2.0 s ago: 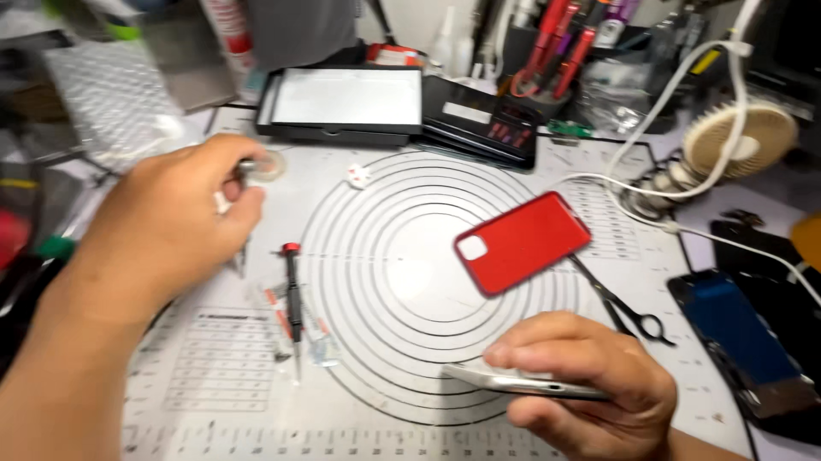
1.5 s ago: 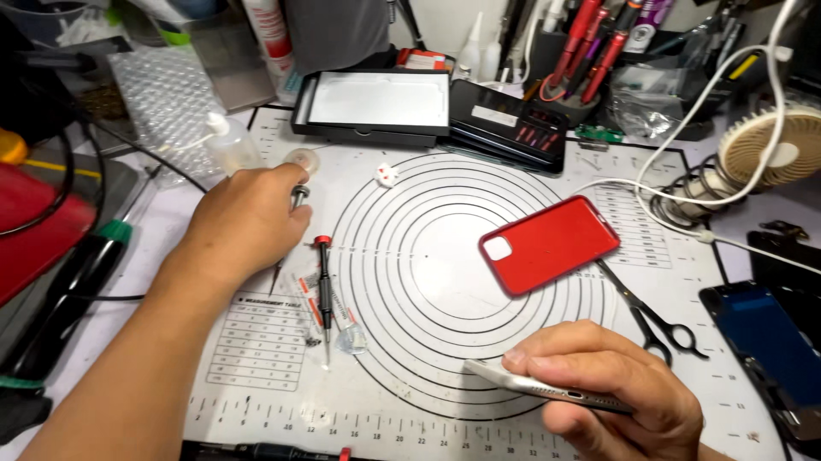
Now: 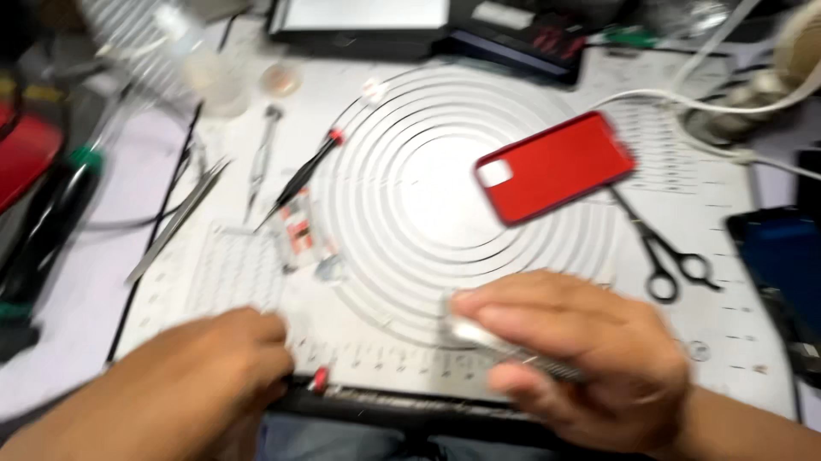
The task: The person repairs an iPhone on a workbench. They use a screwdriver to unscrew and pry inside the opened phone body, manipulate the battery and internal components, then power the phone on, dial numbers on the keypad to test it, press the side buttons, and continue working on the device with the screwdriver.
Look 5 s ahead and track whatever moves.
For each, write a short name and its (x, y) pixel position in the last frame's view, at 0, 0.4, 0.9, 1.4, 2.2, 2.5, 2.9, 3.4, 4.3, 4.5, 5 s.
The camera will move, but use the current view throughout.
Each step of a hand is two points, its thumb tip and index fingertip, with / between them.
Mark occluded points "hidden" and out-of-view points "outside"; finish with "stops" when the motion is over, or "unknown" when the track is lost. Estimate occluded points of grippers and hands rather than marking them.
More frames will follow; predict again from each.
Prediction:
white iPhone: (513, 346) (500, 371) (477, 320) (507, 350) (457, 329) (492, 353) (489, 366) (447, 348) (501, 347) (501, 346) (512, 307)
black screwdriver with red cap: (293, 380) (431, 71) (600, 86) (587, 66) hidden hidden hidden hidden hidden hidden hidden
left hand: (262, 419)/(264, 391) (388, 115)/(377, 55) (562, 143)/(589, 19) (549, 120)/outside (536, 147)/(560, 121) (558, 179)/(570, 146) (552, 144)/(564, 122) (544, 154)/(549, 137) (545, 168)/(547, 149) (544, 173)/(550, 150) (475, 291)/(497, 238)
right hand: (505, 382)/(495, 316) (469, 392)/(479, 352) (492, 371)/(461, 347) (504, 374)/(491, 327) (498, 363)/(478, 330) (478, 371)/(486, 329) (492, 377)/(478, 341) (485, 377)/(474, 349) (473, 372)/(487, 324) (465, 367)/(483, 318) (481, 320)/(489, 284)

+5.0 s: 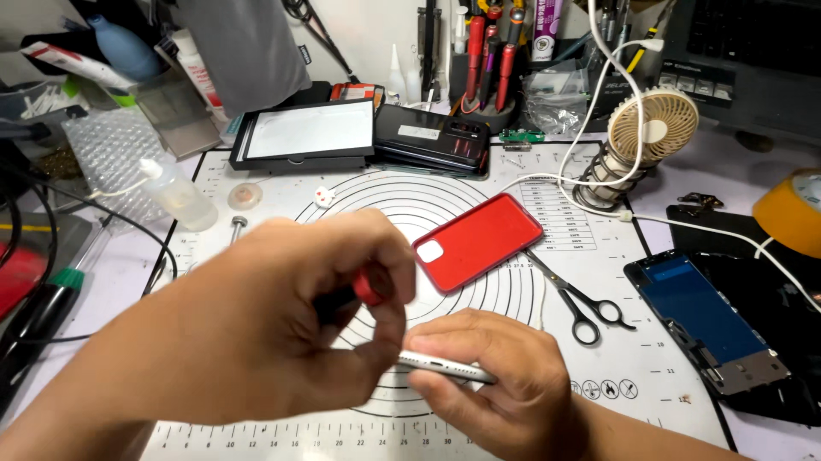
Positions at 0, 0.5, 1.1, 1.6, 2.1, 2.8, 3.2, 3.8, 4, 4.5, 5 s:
white iPhone: (439, 365) (445, 363) (448, 360) (454, 359) (443, 353) (456, 350) (474, 361) (479, 362) (484, 364) (493, 370) (485, 366)
black screwdriver with red cap: (346, 295) (400, 303) (431, 314) (435, 294) (393, 287) (317, 275) (379, 294) (396, 300) (399, 302) (446, 278) (471, 254)
left hand: (390, 351)/(396, 307) (420, 345)/(431, 310) (428, 372)/(433, 312) (441, 369)/(458, 302) (344, 253)/(345, 226) (374, 289)/(199, 138) (437, 323)/(314, 216) (446, 341)/(343, 252) (448, 337)/(347, 253) (462, 341)/(469, 265) (411, 343)/(416, 277)
right hand: (416, 380)/(416, 347) (425, 375)/(431, 343) (425, 372)/(425, 340) (421, 371)/(424, 342) (419, 366)/(419, 337) (431, 364)/(437, 334) (439, 374)/(442, 335) (432, 378)/(431, 318) (437, 379)/(437, 322) (446, 377)/(452, 326) (443, 392)/(445, 343)

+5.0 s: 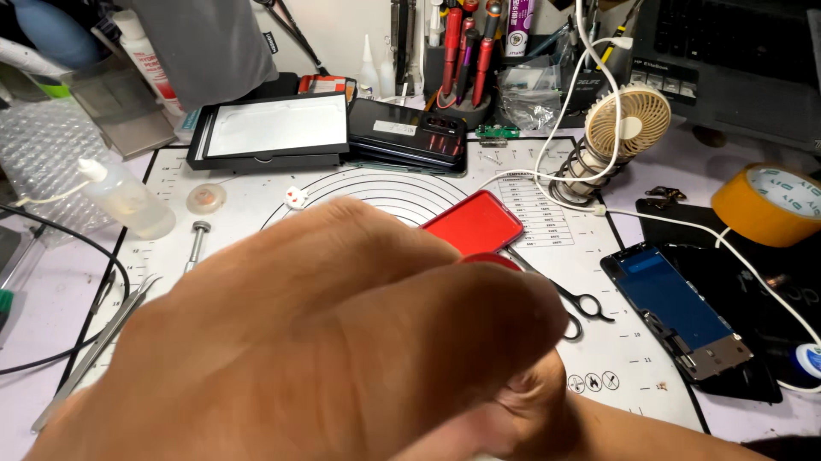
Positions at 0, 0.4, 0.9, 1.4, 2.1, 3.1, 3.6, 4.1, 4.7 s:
white iPhone: (476, 368) (470, 366) (462, 363) (448, 358) (435, 347) hidden hidden (439, 372) (394, 408)
black screwdriver with red cap: (490, 264) (510, 272) (483, 294) (461, 311) (462, 318) hidden hidden (461, 316) (423, 169)
left hand: (424, 364)/(434, 292) (426, 370)/(413, 306) (498, 388)/(552, 292) (415, 332)/(484, 248) (476, 324)/(565, 253) (475, 368)/(560, 264) (470, 370)/(531, 230) (444, 370)/(484, 202) (430, 191)/(406, 127)
right hand: (435, 398)/(435, 348) (436, 399)/(433, 355) (423, 385)/(428, 357) (432, 382)/(437, 364) (437, 389)/(450, 365) (441, 393)/(443, 366) (445, 395)/(440, 357) (428, 399)/(439, 366) (415, 413)/(409, 387)

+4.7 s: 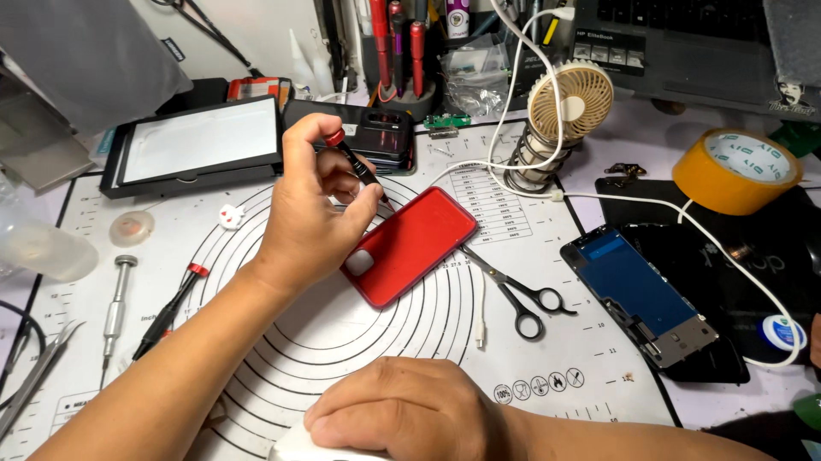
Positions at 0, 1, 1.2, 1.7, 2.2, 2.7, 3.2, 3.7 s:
white iPhone: (321, 451) (340, 442) (335, 445) (329, 446) (332, 449) (328, 451) (330, 454) (347, 417)
black screwdriver with red cap: (361, 170) (383, 200) (399, 209) (395, 219) (378, 207) (392, 230) (375, 234) (400, 254)
left hand: (373, 193)/(334, 127) (387, 226)/(380, 210) (386, 224)/(383, 225) (382, 232)/(380, 236) (375, 221)/(371, 223) (379, 243)/(374, 247) (361, 257)/(377, 244) (386, 251)/(383, 245)
right hand: (346, 453)/(339, 424) outside/(328, 414) (349, 450)/(339, 422) (344, 449)/(333, 421) (341, 449)/(333, 421) (341, 451)/(331, 419) (343, 447)/(332, 423) (341, 454)/(349, 398)

